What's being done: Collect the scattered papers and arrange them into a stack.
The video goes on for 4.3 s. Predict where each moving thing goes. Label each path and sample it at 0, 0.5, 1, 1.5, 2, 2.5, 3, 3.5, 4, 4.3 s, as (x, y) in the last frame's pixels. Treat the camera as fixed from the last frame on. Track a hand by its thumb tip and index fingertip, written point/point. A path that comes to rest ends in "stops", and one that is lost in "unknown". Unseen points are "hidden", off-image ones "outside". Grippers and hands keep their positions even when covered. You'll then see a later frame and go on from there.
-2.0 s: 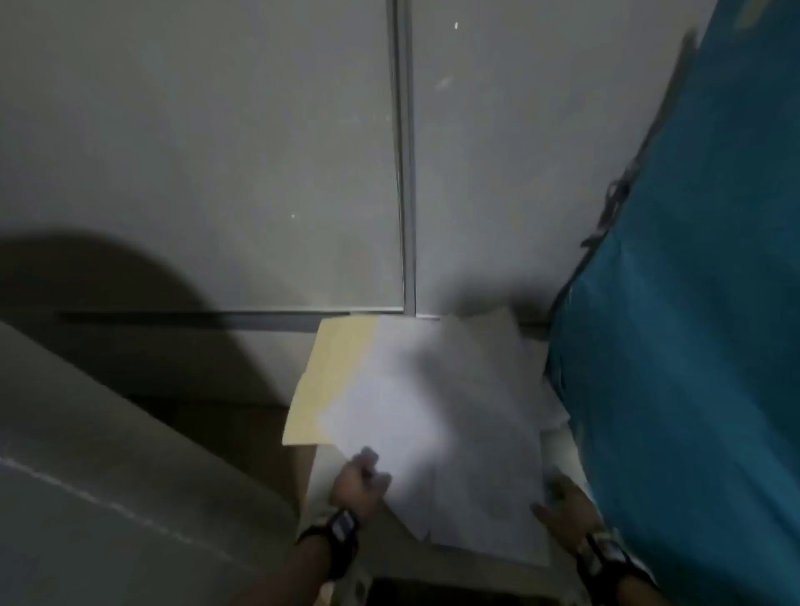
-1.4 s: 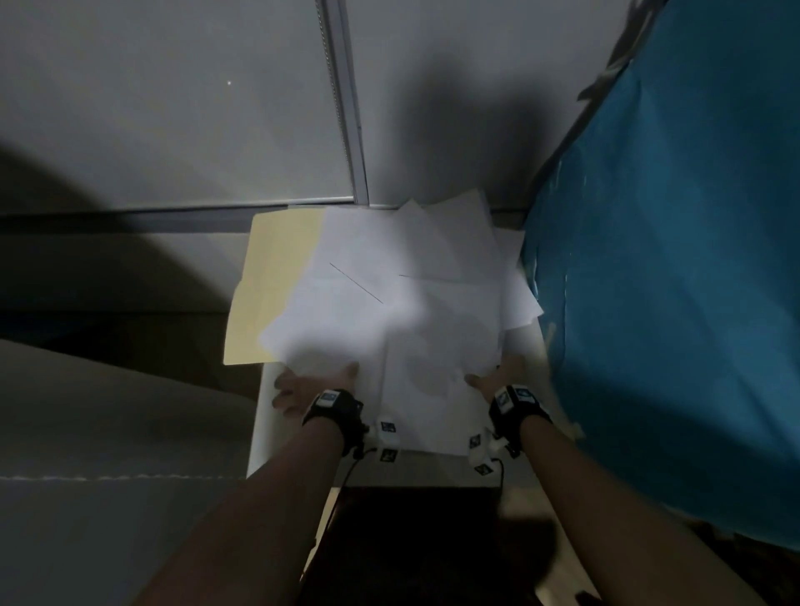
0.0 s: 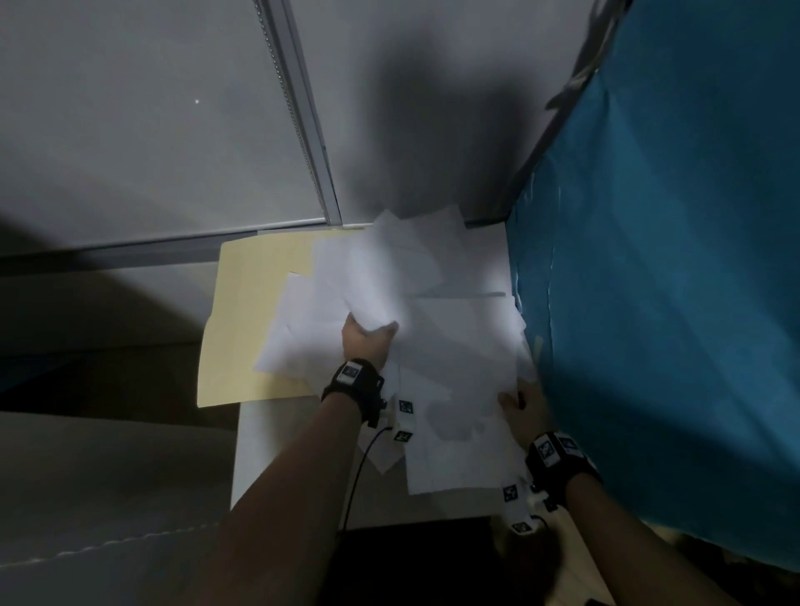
stack of white papers: (431, 356) (361, 412) (378, 410) (381, 406) (381, 402) (390, 414) (392, 412) (383, 334) (395, 313) (405, 343)
left hand: (395, 324)/(371, 319) (322, 415)/(301, 404) (343, 408)/(329, 404) (345, 409)/(335, 401) (344, 410)/(333, 403) (355, 403)/(336, 387) (327, 364)/(337, 371) (334, 364)/(324, 342) (373, 335)/(334, 333) (383, 371)/(344, 315)
right hand: (503, 394)/(500, 383) (462, 344)/(495, 325) (440, 332)/(487, 299) (482, 347)/(493, 334) (470, 308)/(483, 291) (582, 205)/(585, 202) (437, 365)/(444, 356) (446, 337)/(477, 297) (432, 317)/(446, 290) (424, 356)/(439, 307)

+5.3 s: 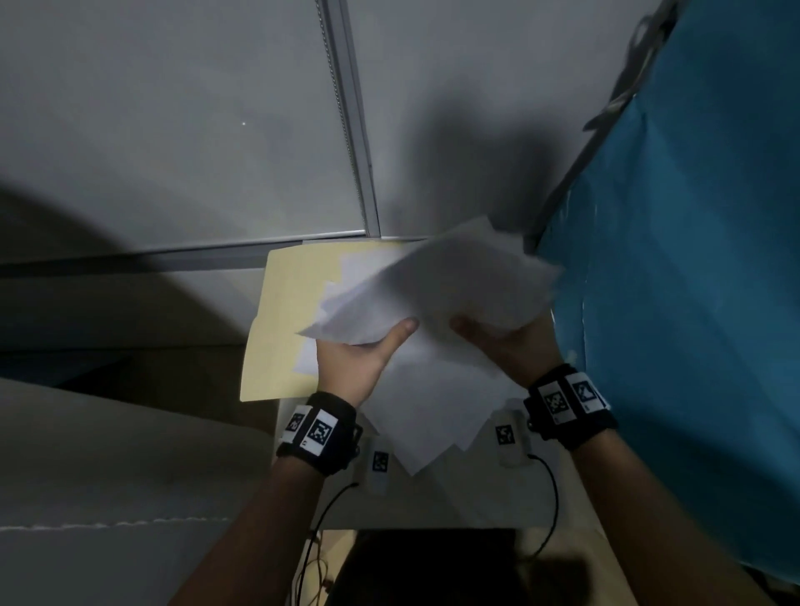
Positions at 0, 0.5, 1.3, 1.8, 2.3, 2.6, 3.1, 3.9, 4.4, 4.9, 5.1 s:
stack of white papers: (431, 319) (432, 334) (409, 423) (404, 421) (408, 421) (409, 417) (425, 418) (421, 387) (431, 408) (430, 409) (426, 388)
left hand: (410, 323)/(381, 305) (407, 340)/(385, 335) (382, 423)/(367, 415) (381, 422)/(366, 411) (379, 426)/(368, 415) (381, 425)/(347, 371) (356, 412)/(366, 418) (355, 416)/(352, 406) (361, 404)/(354, 418) (359, 410)/(356, 423) (355, 399)/(357, 412)
right hand: (458, 324)/(478, 296) (452, 345)/(475, 324) (472, 358)/(507, 348) (523, 324)/(549, 316) (539, 319)/(544, 322) (583, 277)/(583, 267) (510, 321)/(502, 307) (506, 344)/(513, 331) (496, 362)/(493, 347) (504, 352)/(504, 353) (520, 338)/(512, 325)

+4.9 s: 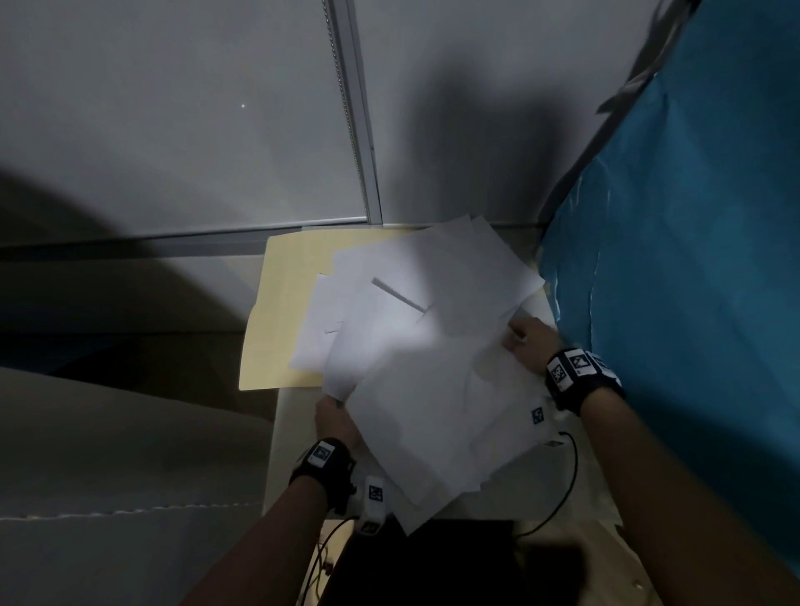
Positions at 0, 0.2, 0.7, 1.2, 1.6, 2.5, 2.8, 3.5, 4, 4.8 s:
stack of white papers: (431, 400) (427, 379) (422, 359) (400, 353) (403, 324) (381, 330) (406, 405) (407, 400) (417, 422) (425, 370)
left hand: (359, 400)/(356, 413) (355, 389)/(358, 402) (353, 376)/(348, 380) (376, 378)/(359, 367) (389, 361)/(372, 342) (375, 360)/(355, 350) (383, 413)/(362, 405) (384, 408)/(367, 396) (381, 410)/(359, 356) (389, 388)/(373, 361)
right hand: (508, 343)/(508, 345) (524, 330)/(516, 316) (494, 355)/(505, 338) (471, 347)/(526, 304) (442, 347)/(470, 324) (472, 335)/(489, 317) (488, 300)/(517, 306) (555, 269)/(542, 255) (583, 193)/(574, 182) (453, 371)/(476, 343)

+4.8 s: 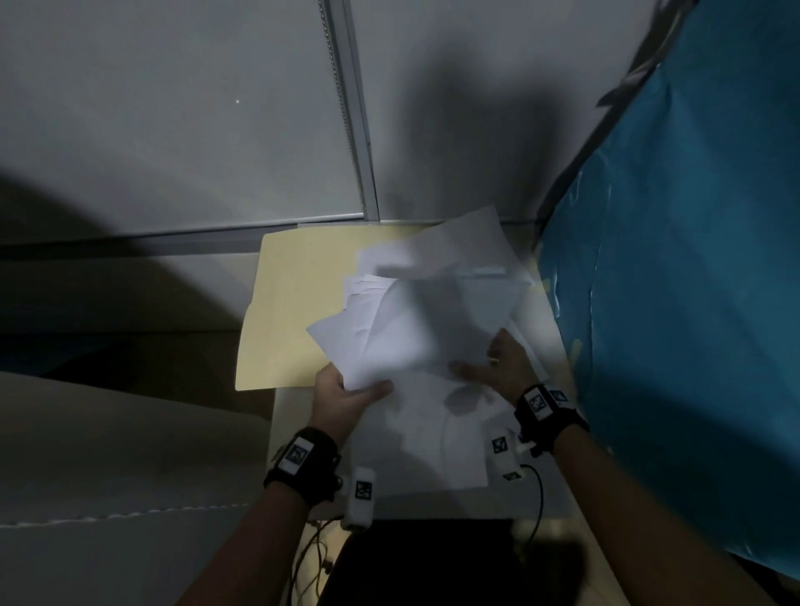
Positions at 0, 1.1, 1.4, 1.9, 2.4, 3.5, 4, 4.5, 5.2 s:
stack of white papers: (425, 369) (443, 321) (439, 329) (435, 326) (391, 389) (405, 392) (414, 384) (412, 381) (421, 395)
left hand: (389, 388)/(371, 360) (417, 328)/(377, 305) (414, 346)/(364, 290) (407, 375)/(392, 365) (373, 414)/(357, 406) (381, 415)/(369, 376) (377, 402)/(364, 364) (360, 374)/(370, 383) (384, 405)/(363, 386)
right hand: (453, 370)/(476, 341) (461, 340)/(487, 306) (454, 356)/(476, 321) (437, 378)/(460, 363) (491, 358)/(540, 341) (551, 346)/(547, 330) (634, 248)/(623, 256) (467, 367)/(472, 361) (555, 330)/(578, 249)

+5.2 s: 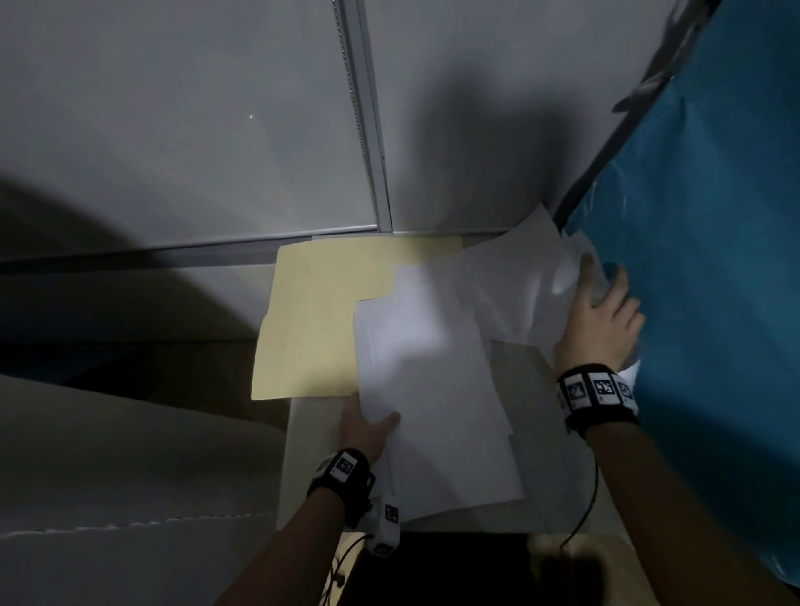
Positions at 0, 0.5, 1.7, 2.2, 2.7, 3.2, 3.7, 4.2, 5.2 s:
stack of white papers: (435, 406) (436, 405) (444, 394) (454, 393) (439, 391) (435, 364) (445, 320) (447, 342) (454, 337)
left hand: (398, 416)/(377, 397) (397, 419)/(377, 396) (368, 369)/(362, 371) (360, 389)/(360, 379) (404, 399)/(389, 390) (409, 387)/(396, 382) (425, 337)/(386, 323) (407, 361)/(398, 375) (425, 367)/(399, 342)
right hand: (571, 341)/(593, 260) (592, 316)/(634, 238) (510, 393)/(510, 395) (533, 378)/(527, 376) (471, 391)/(491, 374) (465, 368)/(477, 349) (486, 341)/(503, 319) (482, 356)/(505, 329) (469, 375)/(490, 342)

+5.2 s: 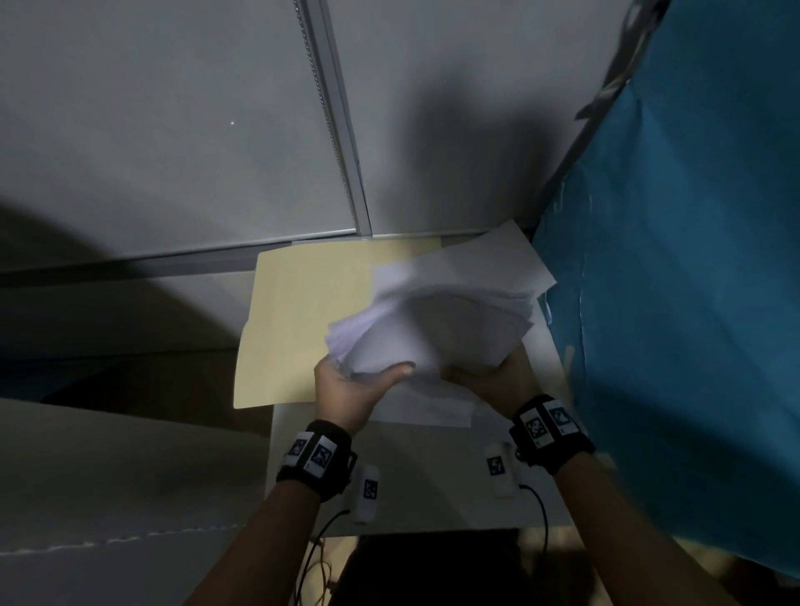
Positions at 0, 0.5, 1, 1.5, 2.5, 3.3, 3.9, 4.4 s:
stack of white papers: (431, 337) (368, 372) (356, 383) (362, 385) (401, 407) (435, 365) (446, 346) (448, 367)
white paper sheet: (475, 269) (475, 269) (449, 289) (441, 318) (440, 294) hidden hidden hidden
left hand: (403, 369)/(377, 344) (350, 390)/(335, 395) (339, 405)/(326, 404) (342, 407)/(332, 408) (367, 380)/(364, 378) (414, 381)/(399, 356) (427, 370)/(404, 353) (404, 362)/(338, 312)
right hand: (447, 374)/(466, 341) (495, 317)/(510, 339) (504, 307)/(503, 303) (487, 335)/(491, 330) (494, 314)/(496, 312) (457, 361)/(465, 348) (454, 370)/(477, 338) (487, 378)/(498, 384)

